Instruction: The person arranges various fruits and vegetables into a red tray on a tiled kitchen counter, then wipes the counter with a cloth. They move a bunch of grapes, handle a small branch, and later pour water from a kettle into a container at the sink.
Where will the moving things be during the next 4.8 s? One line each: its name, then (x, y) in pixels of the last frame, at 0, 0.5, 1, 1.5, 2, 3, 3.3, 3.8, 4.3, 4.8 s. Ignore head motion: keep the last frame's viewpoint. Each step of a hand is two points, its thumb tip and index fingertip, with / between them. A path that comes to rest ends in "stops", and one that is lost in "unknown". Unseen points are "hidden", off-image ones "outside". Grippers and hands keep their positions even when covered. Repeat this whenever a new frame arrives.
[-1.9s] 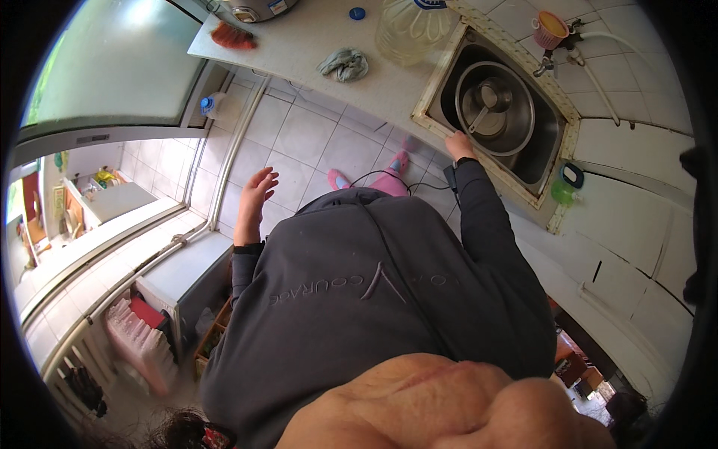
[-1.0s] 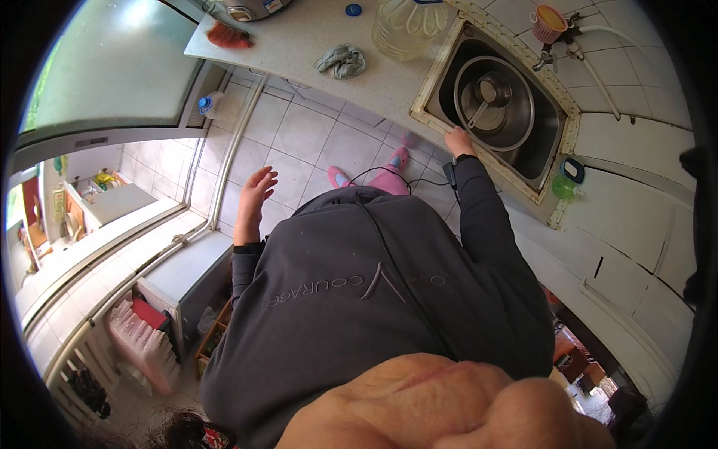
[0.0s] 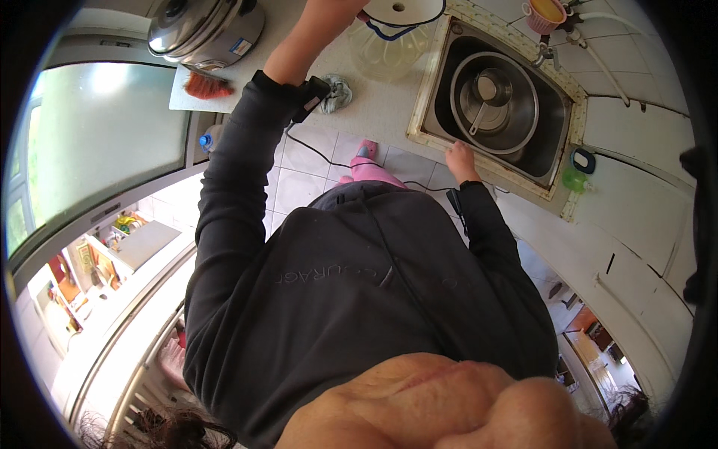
white enamel funnel: (399, 9) outside (254, 66) (252, 84) (281, 60) (284, 69) (281, 69) (269, 63) stops
blue bottle cap: (327, 32) (327, 32) (327, 32) (326, 46) (391, 7) (385, 6) (400, 8) (398, 8) (382, 4) (390, 44)
large clear plastic oil bottle: (388, 45) (388, 45) (388, 45) (388, 45) (388, 45) (388, 45) (388, 45) (388, 45) (369, 39) (372, 56)
left hand: outside outside (253, 87)/(249, 77) (257, 105)/(254, 94) (285, 77)/(281, 63) (290, 89)/(282, 71) (287, 90)/(279, 72) (284, 95)/(275, 77) (267, 106)/(266, 93) (220, 149)/(224, 141)
right hand: (449, 149)/(455, 146) (451, 152)/(456, 151) (333, 86)/(330, 70) (328, 51)/(330, 35) (399, 24)/outside (395, 21)/outside (399, 11)/outside (403, 18)/(416, 2) (394, 34)/(405, 16) (410, 36)/(422, 43)

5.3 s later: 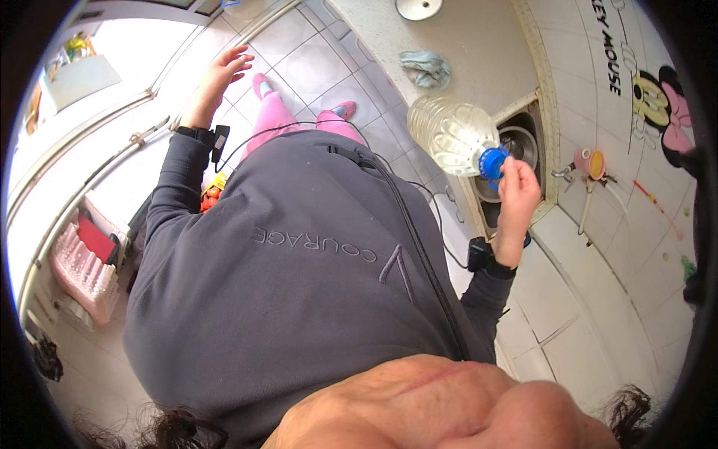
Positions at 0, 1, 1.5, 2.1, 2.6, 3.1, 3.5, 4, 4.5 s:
blue bottle cap: (492, 163) (267, 12) outside outside outside stops
large clear plastic oil bottle: (454, 135) (263, 13) outside outside outside stops
left hand: (244, 57)/(247, 48) (192, 52)/(197, 47) (174, 91)/(180, 89) (182, 93)/(188, 93) (100, 56)/(94, 63) unknown
right hand: (508, 161)/(501, 168) (265, 10)/(271, 13) outside outside outside (347, 16)/(355, 16) (351, 12)/(361, 12) stops

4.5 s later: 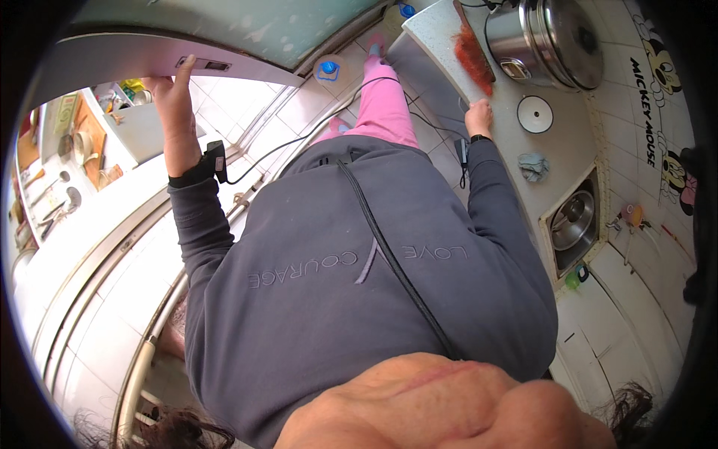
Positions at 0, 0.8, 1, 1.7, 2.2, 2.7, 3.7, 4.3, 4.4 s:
hand brush with orange bristles: (472, 57) (472, 55) (461, 63) (260, 175) (265, 131) (281, 85) (261, 119) (258, 114) (262, 101)
left hand: (191, 57)/(156, 52) (312, 147)/(310, 133) (315, 160)/(309, 145) (280, 203)/(288, 199) (281, 165)/(286, 160) (284, 163)/(286, 159) (305, 156)/(307, 155) (295, 149)/(303, 147) (291, 150)/(298, 147)
right hand: (472, 104)/(479, 104) (479, 68)/(487, 64) (467, 76)/(479, 71) (295, 154)/(284, 137) (291, 139)/(293, 135) (297, 91)/(299, 85) (267, 122)/(268, 117) (263, 116)/(266, 114) (276, 105)/(279, 103)

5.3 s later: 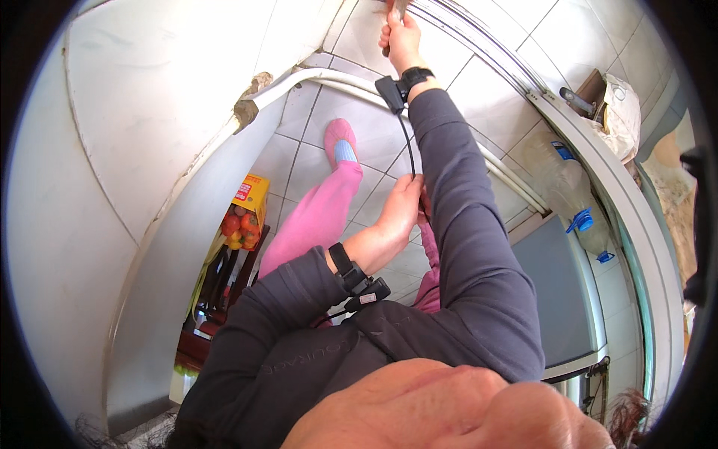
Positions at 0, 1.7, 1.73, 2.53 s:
hand brush with orange bristles: (396, 7) hidden hidden outside
left hand: (423, 177)/(431, 184) (469, 193)/(478, 183) (470, 195)/(479, 185) (474, 204)/(481, 195)
right hand: (388, 14)/(387, 18) outside outside (430, 0)/(430, 4)

